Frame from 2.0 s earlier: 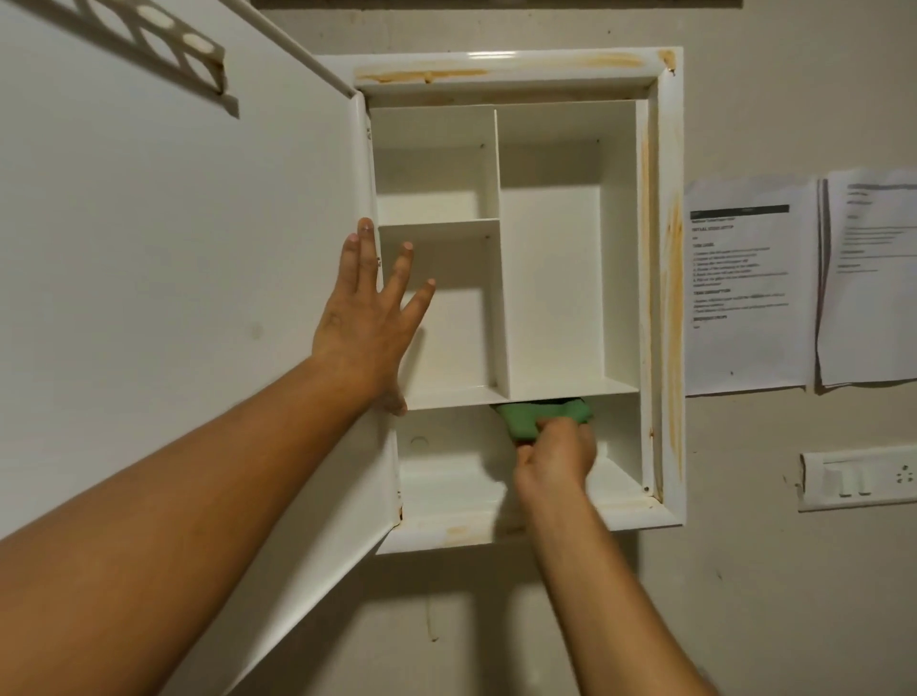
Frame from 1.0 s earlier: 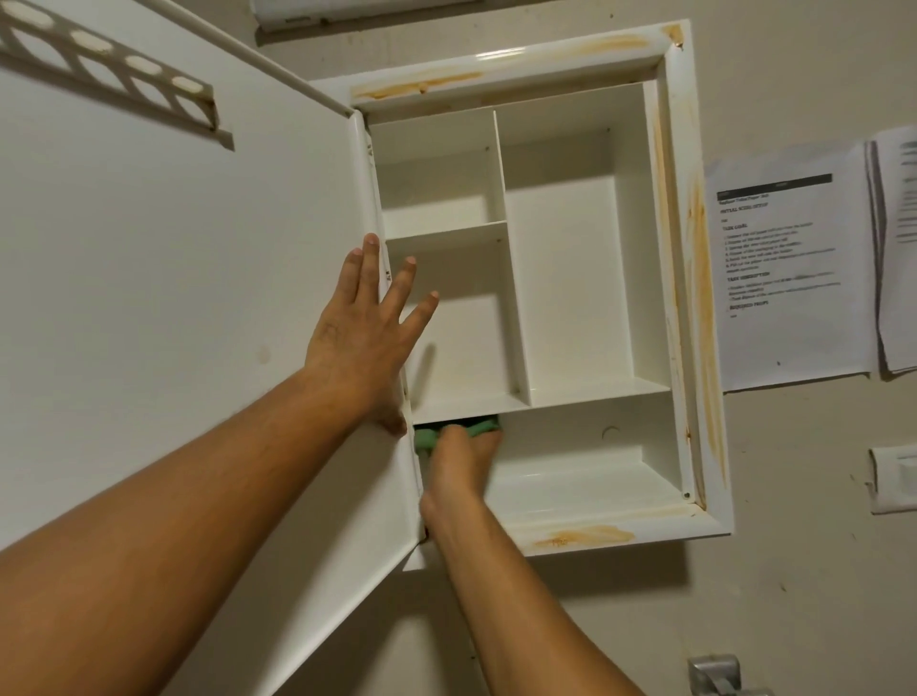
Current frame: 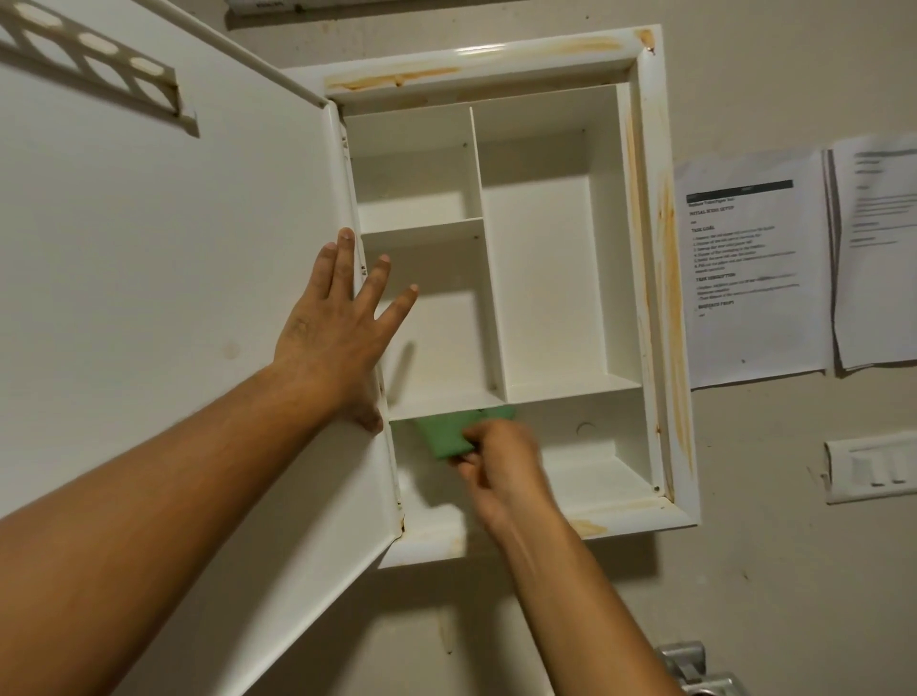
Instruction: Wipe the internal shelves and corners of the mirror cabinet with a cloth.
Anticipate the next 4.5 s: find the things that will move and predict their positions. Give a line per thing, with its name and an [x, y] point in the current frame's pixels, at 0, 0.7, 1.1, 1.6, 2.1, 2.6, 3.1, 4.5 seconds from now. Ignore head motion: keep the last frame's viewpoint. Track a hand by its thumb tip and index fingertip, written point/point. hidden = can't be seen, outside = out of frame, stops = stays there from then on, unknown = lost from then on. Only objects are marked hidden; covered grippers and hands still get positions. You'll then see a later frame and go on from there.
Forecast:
green cleaning cloth: [461, 431] [432, 434] [422, 434] [486, 424] [429, 442] [410, 462] [413, 466] [407, 491]
right hand: [466, 444]/[467, 416] [443, 440]/[452, 413] [424, 436]/[424, 414] [473, 442]/[484, 410] [423, 457]/[410, 443] [412, 450]/[396, 448] [412, 472]/[392, 474] [424, 494]/[424, 503]

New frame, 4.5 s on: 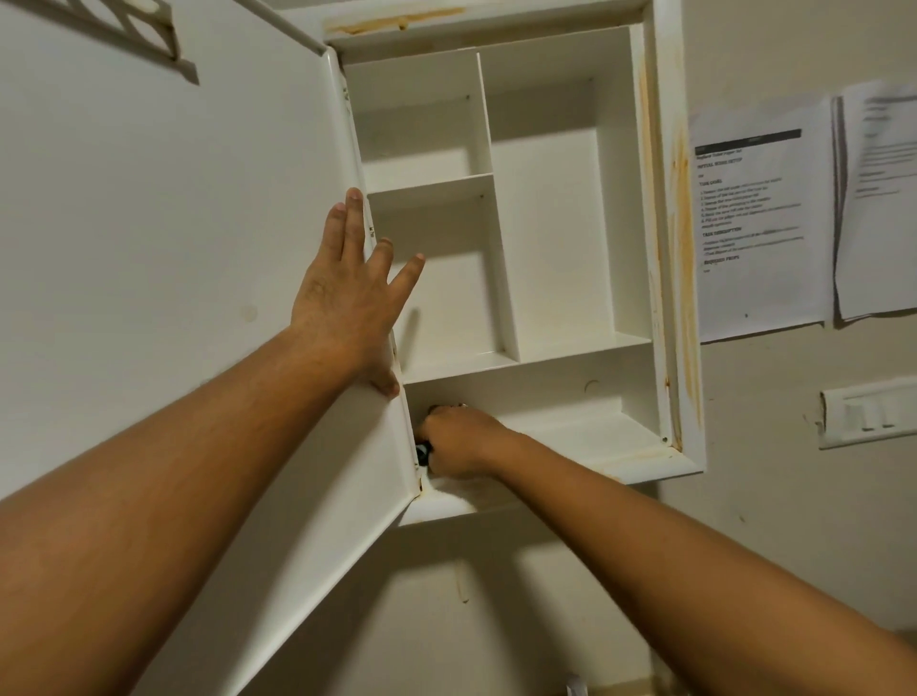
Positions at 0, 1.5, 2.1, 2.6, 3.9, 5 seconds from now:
green cleaning cloth: [424, 452] [419, 437] [544, 388] [418, 420] [442, 439] [453, 455]
right hand: [441, 454]/[441, 463] [432, 425]/[425, 422] [549, 405]/[560, 380] [423, 415]/[418, 406] [462, 447]/[458, 439] [499, 462]/[483, 461]

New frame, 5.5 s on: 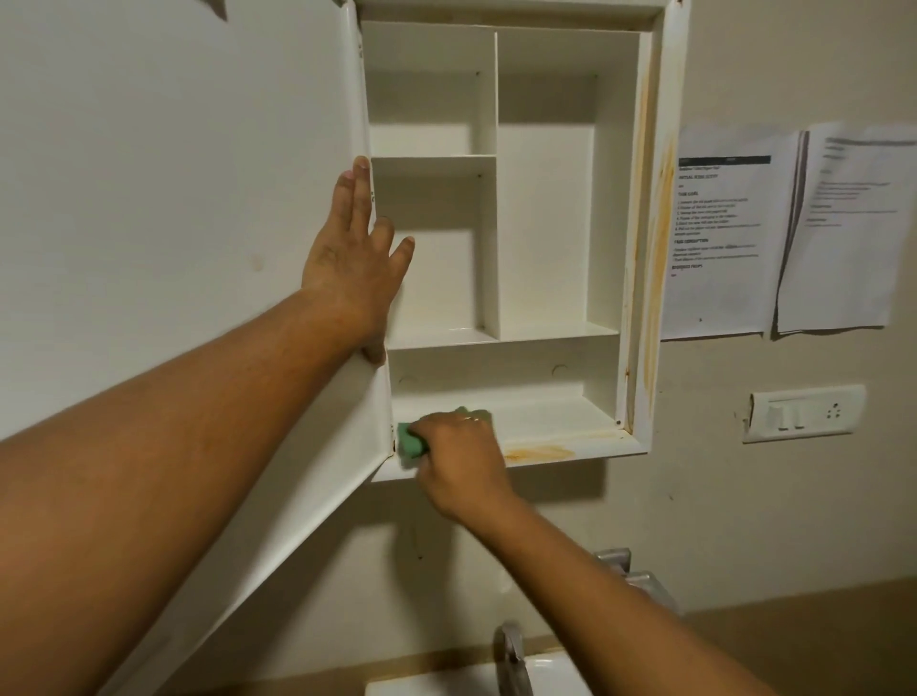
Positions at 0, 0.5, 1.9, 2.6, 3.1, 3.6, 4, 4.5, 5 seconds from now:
green cleaning cloth: [415, 441] [485, 444] [467, 445] [582, 435] [591, 433] [546, 437] [544, 426] [477, 438] [389, 444]
left hand: [395, 353]/[415, 223] [392, 357]/[413, 231] [381, 347]/[410, 243] [426, 363]/[427, 235] [433, 385]/[445, 268] [437, 384]/[447, 269] [430, 382]/[444, 270] [425, 370]/[444, 269] [409, 342]/[443, 268]
right hand: [435, 457]/[422, 460] [475, 467]/[473, 459] [475, 465]/[475, 450] [587, 440]/[590, 432] [587, 435]/[589, 429] [557, 447]/[546, 439] [548, 436]/[540, 432] [495, 457]/[487, 454] [443, 473]/[425, 467]

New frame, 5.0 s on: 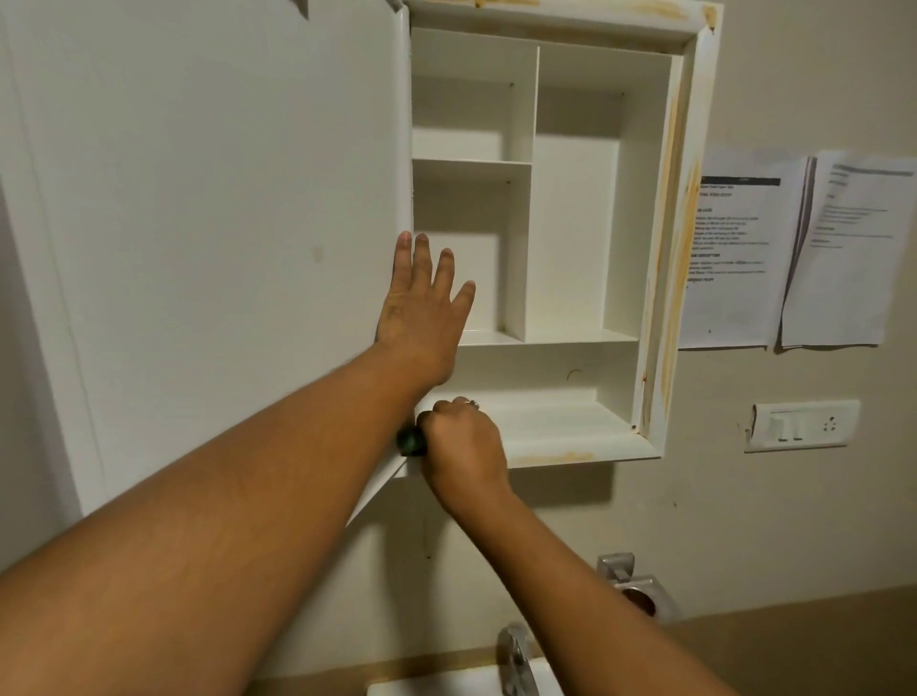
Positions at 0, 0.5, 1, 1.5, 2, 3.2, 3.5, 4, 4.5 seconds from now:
green cleaning cloth: [413, 441] [412, 443] [600, 427] [555, 432] [568, 311] [593, 69] [492, 55] [446, 57] [419, 58]
left hand: [436, 340]/[473, 269] [434, 343]/[469, 266] [458, 369]/[473, 286] [460, 365]/[475, 283] [586, 250]/[570, 244] outside outside outside outside
right hand: [465, 471]/[448, 463] [453, 449]/[439, 444] [623, 433]/[620, 422] [545, 437]/[554, 436] [559, 269]/[578, 256] [596, 94]/[606, 48] [492, 77]/[486, 45] [469, 84]/[460, 56] [445, 83]/[439, 60]

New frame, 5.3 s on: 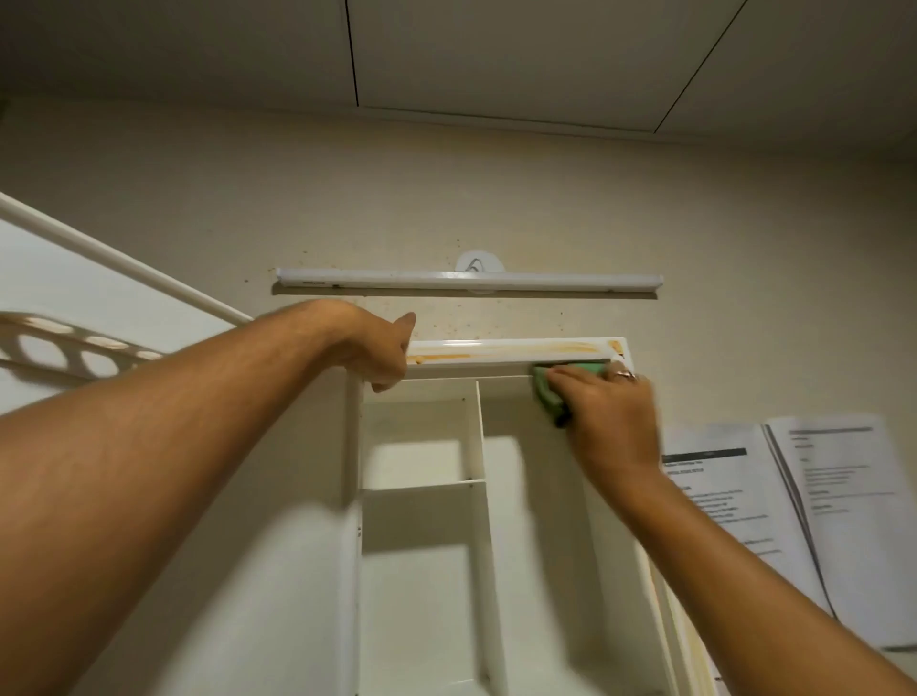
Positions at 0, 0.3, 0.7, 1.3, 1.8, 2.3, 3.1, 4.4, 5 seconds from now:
green cleaning cloth: [556, 392] [470, 401] [534, 392] [589, 388] [585, 416] [602, 348] [601, 407] [612, 408] [592, 411]
left hand: [373, 381]/[410, 314] [417, 382]/[454, 308] [458, 383]/[492, 305] [472, 383]/[492, 303] [475, 399]/[494, 307] [510, 465]/[536, 384] [496, 495]/[516, 416] [499, 525]/[512, 464] [502, 527]/[516, 468]
right hand: [570, 409]/[558, 383] [482, 413]/[474, 399] [541, 402]/[535, 383] [615, 396]/[598, 377] [621, 422]/[603, 416] [608, 380]/[606, 378] [599, 395]/[593, 382] [602, 403]/[593, 400] [587, 399]/[585, 385]

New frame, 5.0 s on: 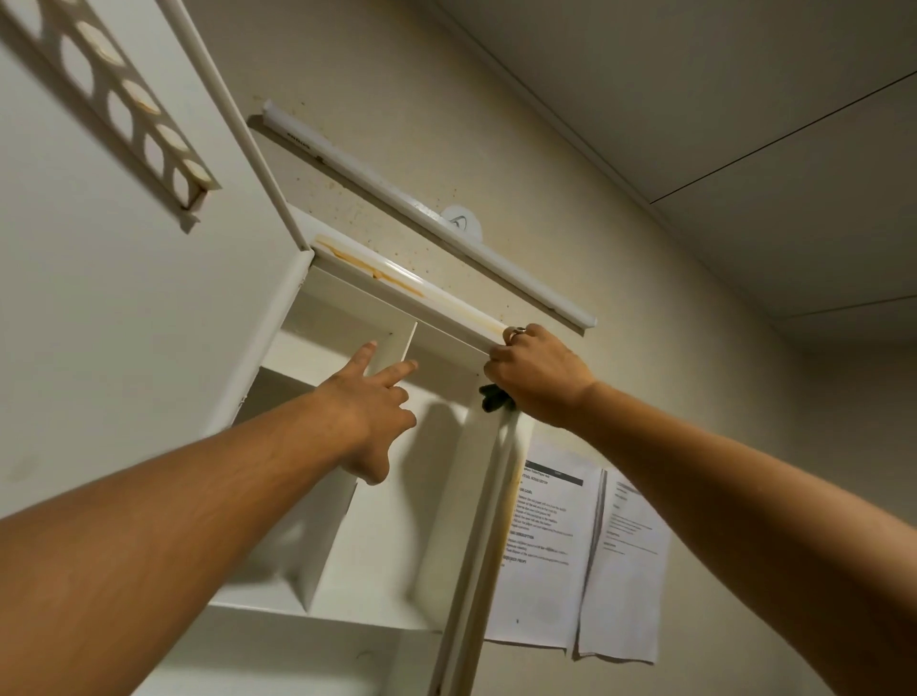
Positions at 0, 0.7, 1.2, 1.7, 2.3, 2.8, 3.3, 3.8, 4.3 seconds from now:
green cleaning cloth: [496, 396] [478, 449] [479, 440] [458, 568] [451, 608] outside outside outside outside
left hand: [375, 457]/[408, 414] [370, 460]/[404, 415] [353, 495]/[385, 447] [329, 559]/[351, 505] [320, 600]/[341, 532] [325, 646]/[337, 554] [312, 685]/[326, 574] outside/[339, 569] outside/[348, 562]
right hand: [498, 384]/[502, 372] [487, 439]/[485, 430] [475, 448]/[486, 439] [459, 562]/[463, 546] [456, 605]/[449, 589] outside outside outside outside

